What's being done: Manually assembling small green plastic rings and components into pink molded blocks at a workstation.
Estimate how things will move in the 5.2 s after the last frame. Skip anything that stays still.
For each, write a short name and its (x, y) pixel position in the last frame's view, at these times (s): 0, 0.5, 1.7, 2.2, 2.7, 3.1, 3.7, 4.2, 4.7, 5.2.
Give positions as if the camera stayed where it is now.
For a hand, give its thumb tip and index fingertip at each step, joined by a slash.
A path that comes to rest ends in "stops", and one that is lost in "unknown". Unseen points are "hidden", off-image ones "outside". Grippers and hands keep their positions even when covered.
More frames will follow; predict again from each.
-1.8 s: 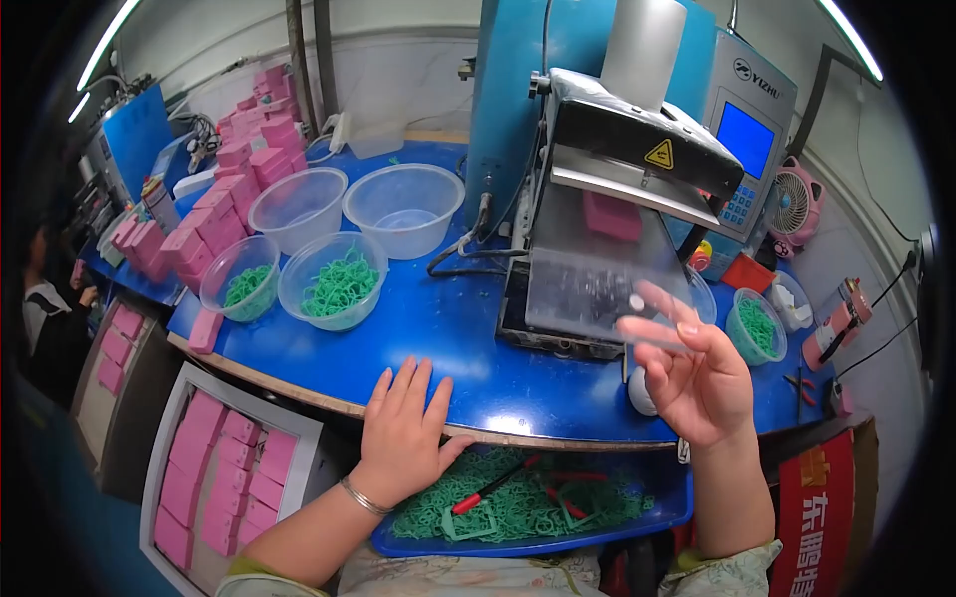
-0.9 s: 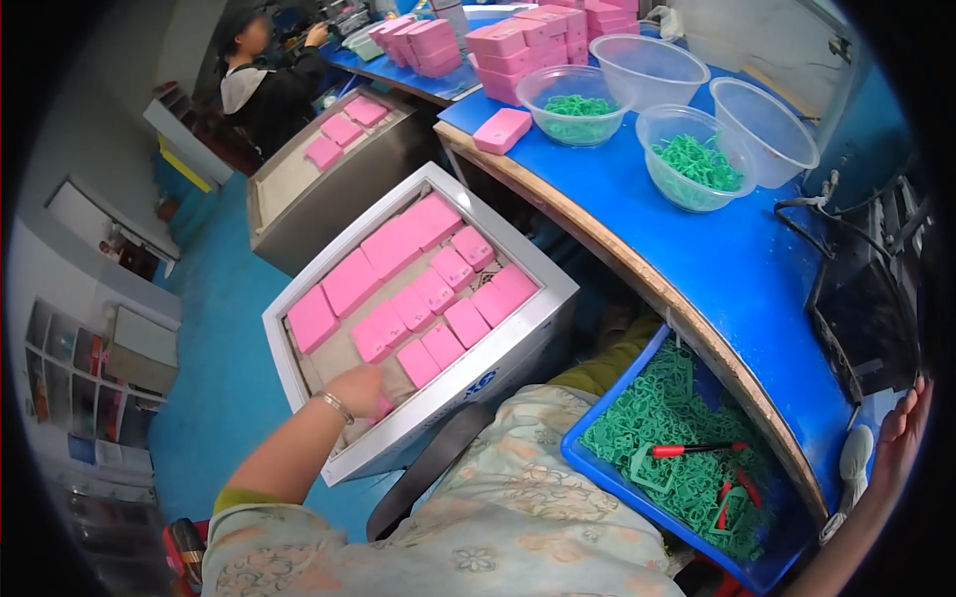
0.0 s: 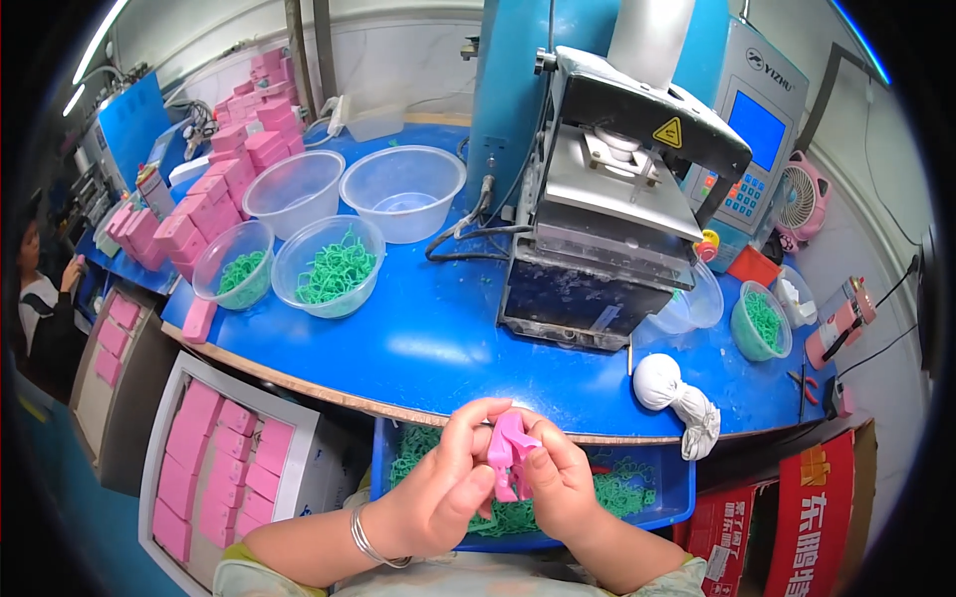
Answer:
pink mold block: (511, 454) (509, 446) (518, 447) (485, 444) (468, 476) (474, 468) (494, 489) (483, 477) (478, 480) (475, 474)
small green molded piece: hidden hidden (511, 448) (493, 447) (477, 446) (476, 435) (485, 444) (493, 452) (487, 450) (493, 466)
left hand: (497, 472)/(506, 410) (493, 465)/(496, 403) (505, 457)/(496, 380) (431, 454)/(492, 397) (431, 400)/(508, 435) (434, 388)/(508, 382) (528, 494)/(537, 460) (447, 413)/(519, 417) (422, 411)/(493, 395) (414, 402)/(482, 394)
right hand: (523, 455)/(504, 452) (548, 421)/(515, 428) (570, 448)/(520, 439) (529, 455)/(517, 457) (493, 481)/(503, 417) (516, 449)/(516, 433) (512, 465)/(524, 444) (520, 451)/(527, 409) (509, 452)/(510, 423) (509, 482)/(516, 465)

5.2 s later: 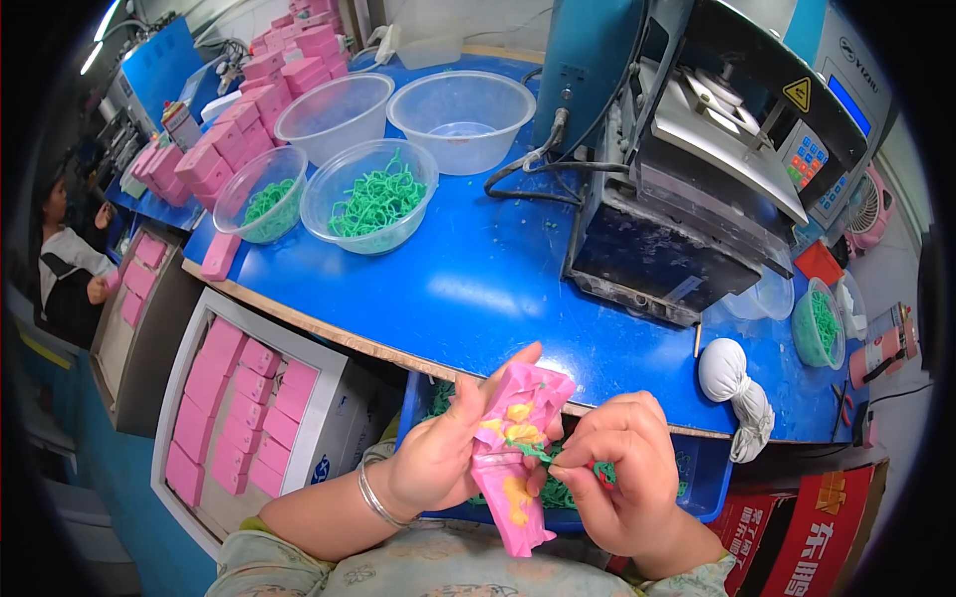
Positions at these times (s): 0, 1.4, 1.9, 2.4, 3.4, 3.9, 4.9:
pink mold block: (515, 455) (501, 498) (466, 484) (541, 449) (544, 492) (539, 492) (551, 467)
small green molded piece: (541, 452) (554, 454) (812, 367) hidden hidden hidden hidden
left hand: (457, 367)/(533, 358) (534, 491)/(546, 424) (437, 373)/(507, 418) (523, 433)/(561, 419) (543, 482)/(530, 443) (536, 475)/(534, 447) (535, 479)/(536, 449)
right hand: (555, 471)/(569, 456) (579, 469)/(597, 460) (805, 401)/(818, 401) (561, 495)/(571, 470) (554, 457)/(554, 451) (542, 482)/(568, 463) (552, 474)/(573, 444)

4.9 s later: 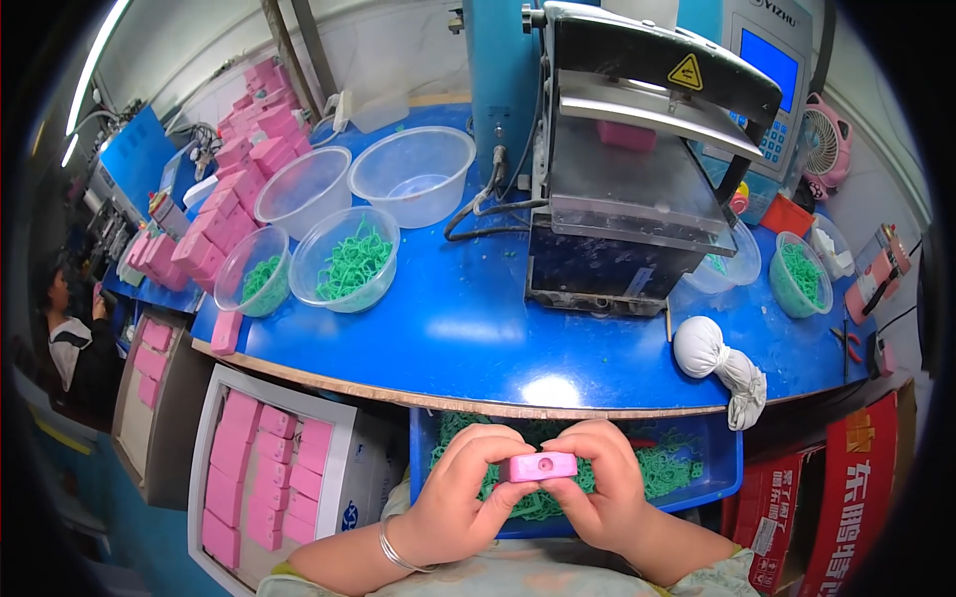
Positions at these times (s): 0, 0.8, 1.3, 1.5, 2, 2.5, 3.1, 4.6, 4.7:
clear plastic plate: (635, 201) (662, 292) (567, 419) (576, 421) (590, 459) (677, 370) (647, 297) (644, 225) (642, 224)
pink mold block: (627, 136) (665, 201) (487, 300) (430, 331) (430, 331) (444, 359) stops
pink mold block: (541, 467) (411, 336) (453, 358) (507, 398) (552, 462) (688, 239) (664, 185) hidden hidden
left hand: (530, 481)/(523, 453) (434, 381)/(392, 290) (468, 396)/(439, 319) (514, 452)/(495, 361) (537, 500)/(551, 477) (477, 396)/(415, 315) (478, 387)/(423, 310) (456, 385)/(420, 316) (457, 385)/(419, 315)
right hand: (544, 474)/(555, 443) (754, 403)/(671, 373) (627, 495)/(585, 473) (611, 498)/(575, 473) (571, 528)/(545, 518) (798, 456)/(712, 416) (794, 363)/(692, 341) (716, 220)/(692, 271) (716, 223)/(693, 273)

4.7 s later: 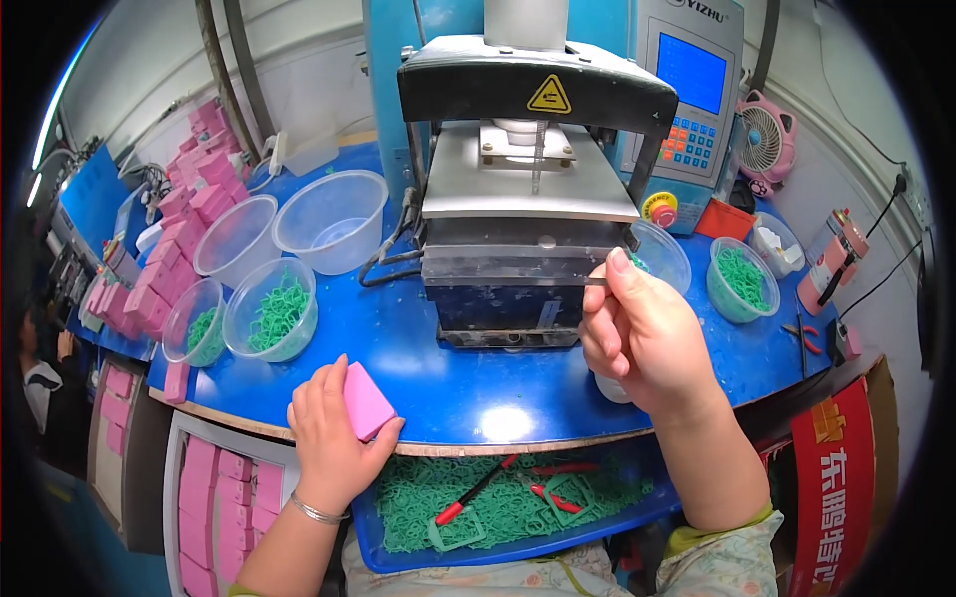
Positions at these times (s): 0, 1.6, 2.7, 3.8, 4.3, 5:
clear plastic plate: (526, 261) hidden (505, 255) stops
pink mold block with hole: hidden (241, 511) (431, 516) (443, 452) (440, 485) (402, 489)
left hand: (385, 424)/(339, 360) (259, 523)/(238, 508) (459, 536)/(458, 484) (450, 485)/(406, 468) (464, 536)/(421, 431) (335, 428)/(417, 449)
right hand: (618, 246)/(594, 302) (664, 226)/(640, 229) (416, 523)/(421, 466) (457, 497)/(470, 456) (500, 452)/(456, 475) (421, 516)/(398, 472)

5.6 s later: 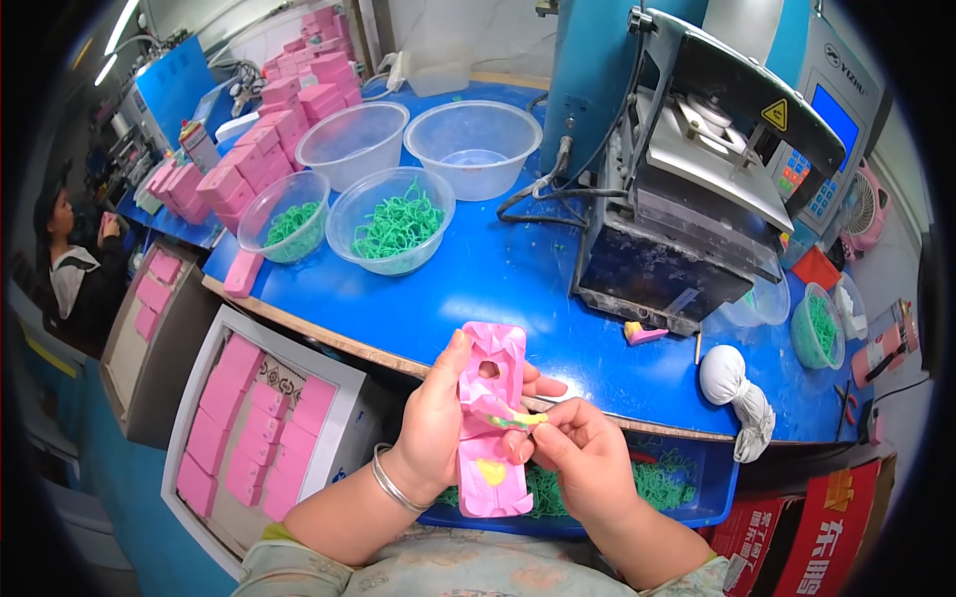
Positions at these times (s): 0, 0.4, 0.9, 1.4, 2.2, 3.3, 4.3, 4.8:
pink mold block with hole: (493, 421) (494, 425) (502, 430) (505, 425) (493, 494) (515, 455) (503, 328) (503, 328)
small green molded ring: (511, 422) (500, 408) hidden hidden hidden (521, 443) (556, 417) (542, 425)
left hand: (447, 331)/(528, 364) (453, 339)/(527, 379) (500, 372)/(529, 401) (554, 470)/(535, 384) (547, 452)/(548, 407) (490, 381)/(541, 407) (535, 429)/(536, 400) (529, 440)/(522, 420)
right hand: (540, 427)/(537, 423) (535, 426)/(543, 408) (518, 415)/(531, 407) (526, 430)/(544, 427) (515, 451)/(533, 441) (537, 451)/(541, 438) (568, 448)/(571, 410) (562, 451)/(548, 441)

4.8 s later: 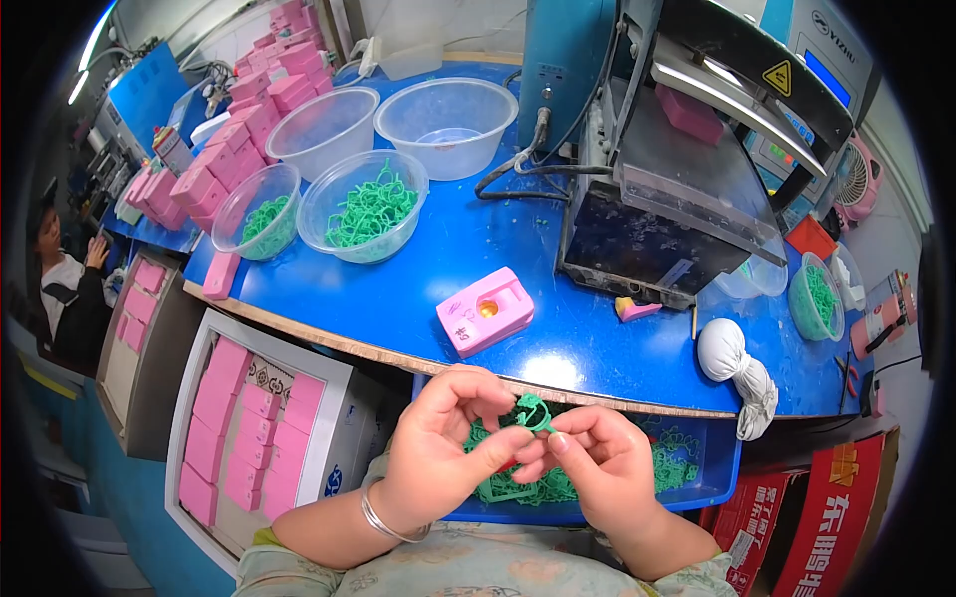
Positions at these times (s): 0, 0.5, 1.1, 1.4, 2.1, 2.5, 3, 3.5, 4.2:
pink mold block with hole: (485, 312) (485, 312) (485, 312) (485, 312) (485, 312) (489, 320) (498, 408) (512, 447) (507, 456)
small green molded ring: (532, 415) (518, 431) (506, 494) (482, 505) hidden hidden hidden hidden hidden
small pink and yellow mold insert: (636, 309) (636, 309) (636, 309) (636, 309) (636, 309) (624, 312) (583, 442) (634, 417) (545, 442)
left hand: (519, 432)/(510, 411) (531, 447)/(537, 430) (497, 481)/(510, 475) (463, 484)/(470, 475) (267, 218)/(245, 197) (497, 357)/(472, 287) (507, 431)/(524, 373) (517, 437)/(520, 392) (485, 450)/(502, 413)
right hand: (555, 441)/(539, 430) (537, 457)/(532, 448) (519, 478)/(502, 480) (483, 472)/(480, 478) (489, 472)/(485, 466) (625, 346)/(636, 312) (616, 418)/(602, 411) (685, 350)/(637, 388) (555, 465)/(545, 440)

